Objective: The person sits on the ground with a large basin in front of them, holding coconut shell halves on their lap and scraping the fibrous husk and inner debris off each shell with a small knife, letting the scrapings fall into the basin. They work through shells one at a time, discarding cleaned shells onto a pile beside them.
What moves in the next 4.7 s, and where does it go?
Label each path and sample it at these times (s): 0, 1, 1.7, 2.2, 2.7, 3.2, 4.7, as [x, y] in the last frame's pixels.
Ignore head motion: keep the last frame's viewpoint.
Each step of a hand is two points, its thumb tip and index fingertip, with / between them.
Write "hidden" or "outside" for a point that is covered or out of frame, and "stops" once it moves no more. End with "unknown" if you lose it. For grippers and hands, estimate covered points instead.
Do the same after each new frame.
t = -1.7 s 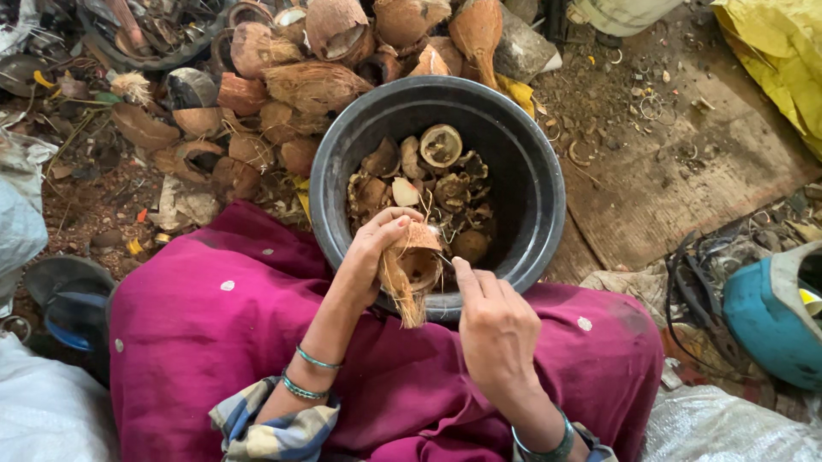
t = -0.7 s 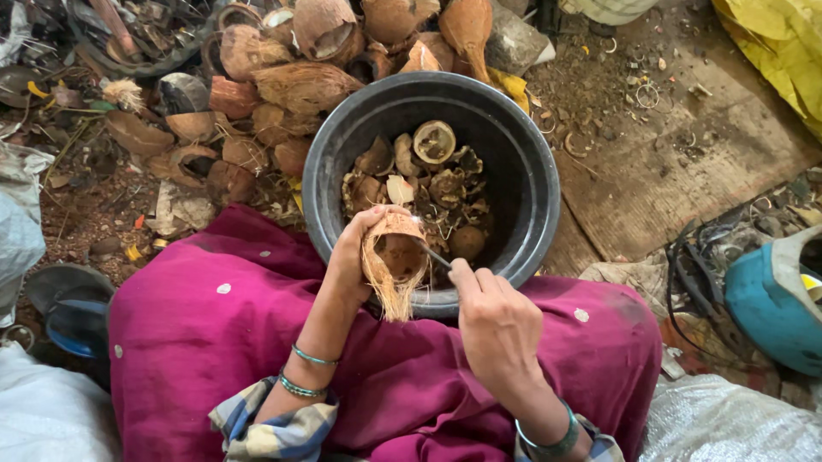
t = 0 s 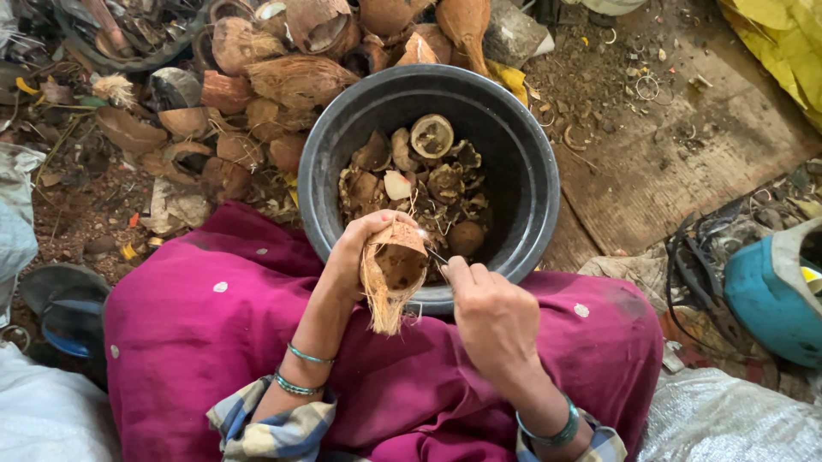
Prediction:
coconut shell with fibrous tuft: [394, 266] [407, 276] [388, 262] [391, 264] [394, 254] [385, 235] [404, 234]
small metal knife: [437, 258] [449, 261] [416, 279] [417, 290] [413, 280] [413, 253] [427, 266]
left hand: [382, 219]/[411, 223] [403, 233]/[425, 237] [372, 221]/[403, 219] [373, 215]/[399, 221] [370, 207]/[391, 212] [353, 194]/[380, 194] [400, 215]/[395, 205]
right hand: [450, 276]/[455, 273] [467, 274]/[466, 269] [443, 302]/[442, 276] [446, 327]/[426, 287] [440, 312]/[419, 276] [449, 282]/[439, 263] [437, 270]/[441, 278]

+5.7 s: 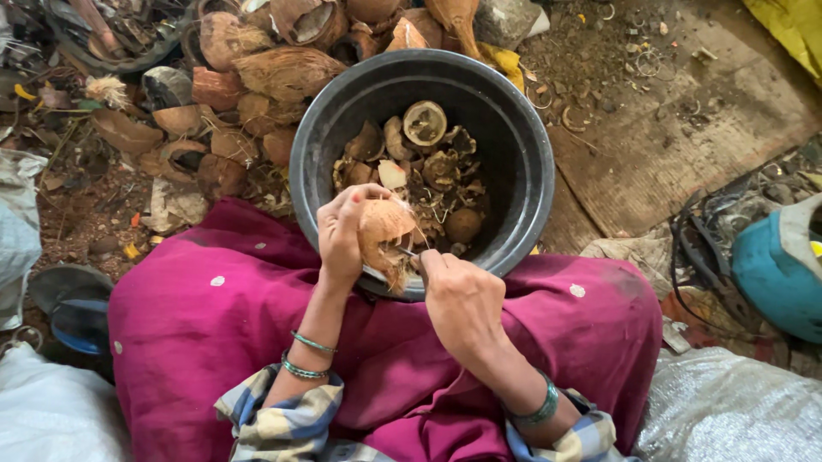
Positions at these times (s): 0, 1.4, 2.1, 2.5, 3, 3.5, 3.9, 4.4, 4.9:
coconut shell with fibrous tuft: [385, 235] [380, 237] [375, 227] [369, 228] [374, 228] [376, 226] [377, 229] [378, 229] [369, 228]
small metal knife: [410, 254] [406, 260] [436, 241] [411, 254] [419, 252] [422, 254] [427, 244] [435, 236] [434, 227]
left hand: [353, 192]/[383, 193] [339, 188]/[383, 194] [334, 192]/[365, 190] [323, 192]/[361, 189] [329, 189]/[368, 190] [335, 190]/[370, 190] [333, 191]/[371, 190] [333, 190]/[370, 190] [314, 194]/[359, 187]
right hand: [432, 269]/[429, 270] [420, 270]/[435, 279] [456, 255]/[467, 264] [430, 267]/[439, 272] [438, 268]/[441, 271] [441, 268]/[449, 274] [447, 264]/[453, 268] [460, 251]/[474, 258] [465, 246]/[476, 251]

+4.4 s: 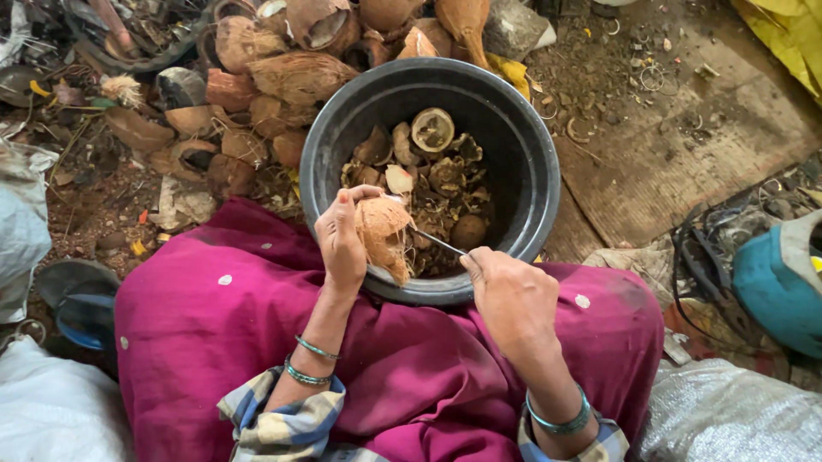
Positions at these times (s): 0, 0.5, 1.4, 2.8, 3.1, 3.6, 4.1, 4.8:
coconut shell with fibrous tuft: [383, 232] [375, 231] [407, 225] hidden hidden hidden hidden hidden
small metal knife: [439, 241] [439, 232] [476, 214] [464, 212] [463, 213] [467, 218] [457, 217] [495, 167]
round brown coconut shell: [317, 18] [317, 18] [317, 18] [317, 18] [317, 18] [317, 18] [322, 7] [393, 186]
left hand: [340, 192]/[376, 194] [321, 196]/[365, 191] [360, 189]/[389, 176] [278, 137]/[248, 113] [305, 169]/[276, 141] [278, 108]/[240, 81] [355, 41]/outside [372, 189]/[374, 151]
right hand: [464, 257]/[478, 264] [470, 251]/[480, 256] [490, 223]/[497, 216] [488, 233]/[497, 227] [486, 235]/[496, 228] [488, 238]/[496, 234] [474, 235]/[482, 233] [475, 208]/[471, 200]

